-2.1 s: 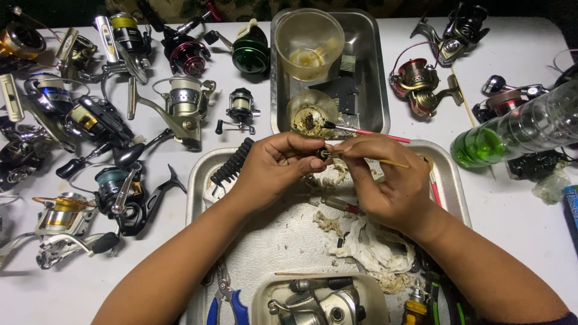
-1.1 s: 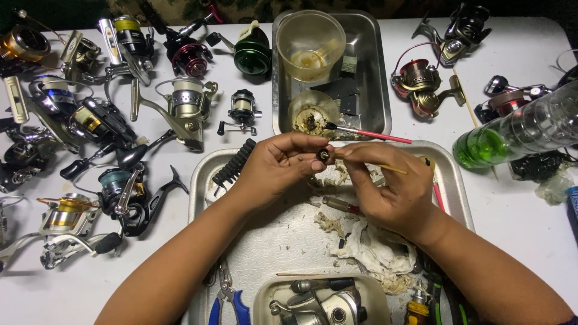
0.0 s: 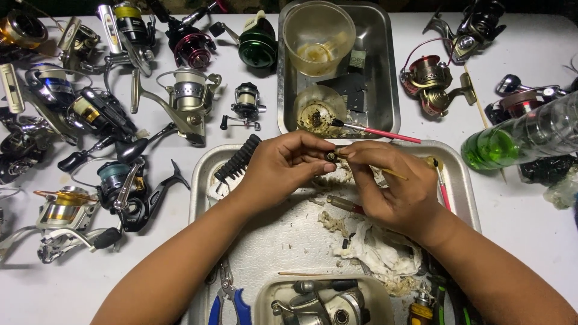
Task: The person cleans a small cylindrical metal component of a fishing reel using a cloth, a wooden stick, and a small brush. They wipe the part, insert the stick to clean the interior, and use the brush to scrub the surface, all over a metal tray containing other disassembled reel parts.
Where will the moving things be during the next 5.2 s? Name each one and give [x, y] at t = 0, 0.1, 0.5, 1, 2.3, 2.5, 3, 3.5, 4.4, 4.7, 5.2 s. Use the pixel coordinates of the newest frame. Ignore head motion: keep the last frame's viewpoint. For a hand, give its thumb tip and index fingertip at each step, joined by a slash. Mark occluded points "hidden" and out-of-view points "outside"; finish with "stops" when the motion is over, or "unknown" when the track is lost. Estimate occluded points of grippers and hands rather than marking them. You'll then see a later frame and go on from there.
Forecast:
small cylindrical metal reel part: [331, 156] [330, 155] [329, 155] [326, 154] [322, 152] [322, 152] [323, 152] [309, 140] [311, 47] [302, 63] [285, 53]
thin wooden stick: [374, 167] [373, 167] [374, 169] [372, 166] [363, 174] [366, 173] [365, 169] [390, 125] [337, 175] stops
small red-handled brush: [376, 132] [376, 132] [376, 132] [376, 132] [376, 132] [376, 132] [376, 132] [376, 132] [381, 139] [382, 92] [335, 35]
left hand: [330, 169]/[332, 144] [329, 169]/[333, 139] [328, 166]/[330, 142] [327, 166]/[325, 143] [322, 162]/[315, 144] [324, 164]/[317, 146] [326, 163]/[319, 145] [314, 157]/[301, 138] [316, 59]/[307, 40] [296, 64]/[296, 46] [282, 60]/[280, 42]
right hand: [351, 158]/[351, 158] [350, 158]/[348, 158] [346, 159]/[346, 157] [351, 162]/[348, 160] [337, 168]/[336, 169] [343, 169]/[343, 169] [346, 169]/[343, 164] [373, 137]/[370, 132] [372, 143]/[381, 131] [379, 98]/[375, 95] [360, 31]/[353, 35]

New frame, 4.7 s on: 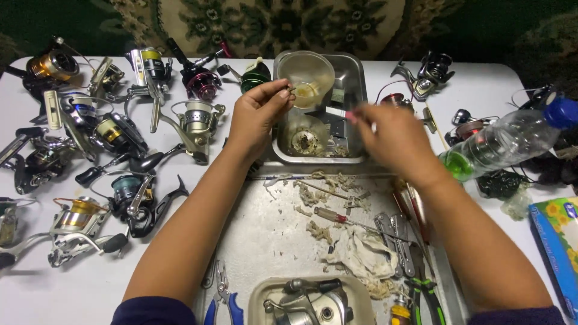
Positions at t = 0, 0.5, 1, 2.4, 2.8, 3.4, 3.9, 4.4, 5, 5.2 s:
small cylindrical metal reel part: [292, 95] [278, 87] [288, 93] [301, 107] [305, 109] [309, 110] stops
small red-handled brush: [354, 117] [318, 75] [334, 68] [337, 102] [343, 95] [351, 95] [350, 102] stops
left hand: [287, 95]/[287, 82] [276, 93]/[275, 80] [285, 100]/[286, 86] [297, 111]/[300, 97] [302, 114]/[303, 102] [304, 115]/[304, 101] [303, 113]/[306, 101] [304, 115]/[310, 103] stops
right hand: [353, 122]/[350, 120] [339, 73]/[334, 76] [350, 72]/[339, 64] [349, 111]/[336, 101] [331, 107]/[333, 99] [343, 98]/[343, 100] [337, 110]/[337, 103] [341, 109]/[339, 102] stops

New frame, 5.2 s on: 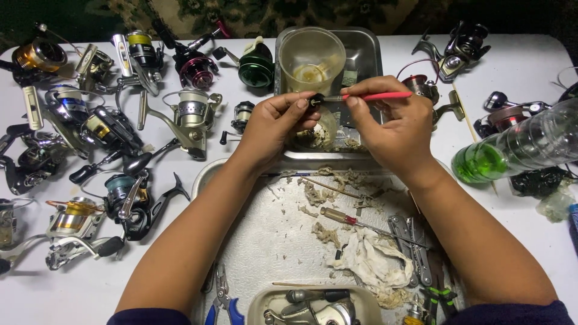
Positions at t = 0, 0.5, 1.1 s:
right hand: [350, 96]/[346, 93] [351, 104]/[352, 102] [342, 107]/[339, 102]

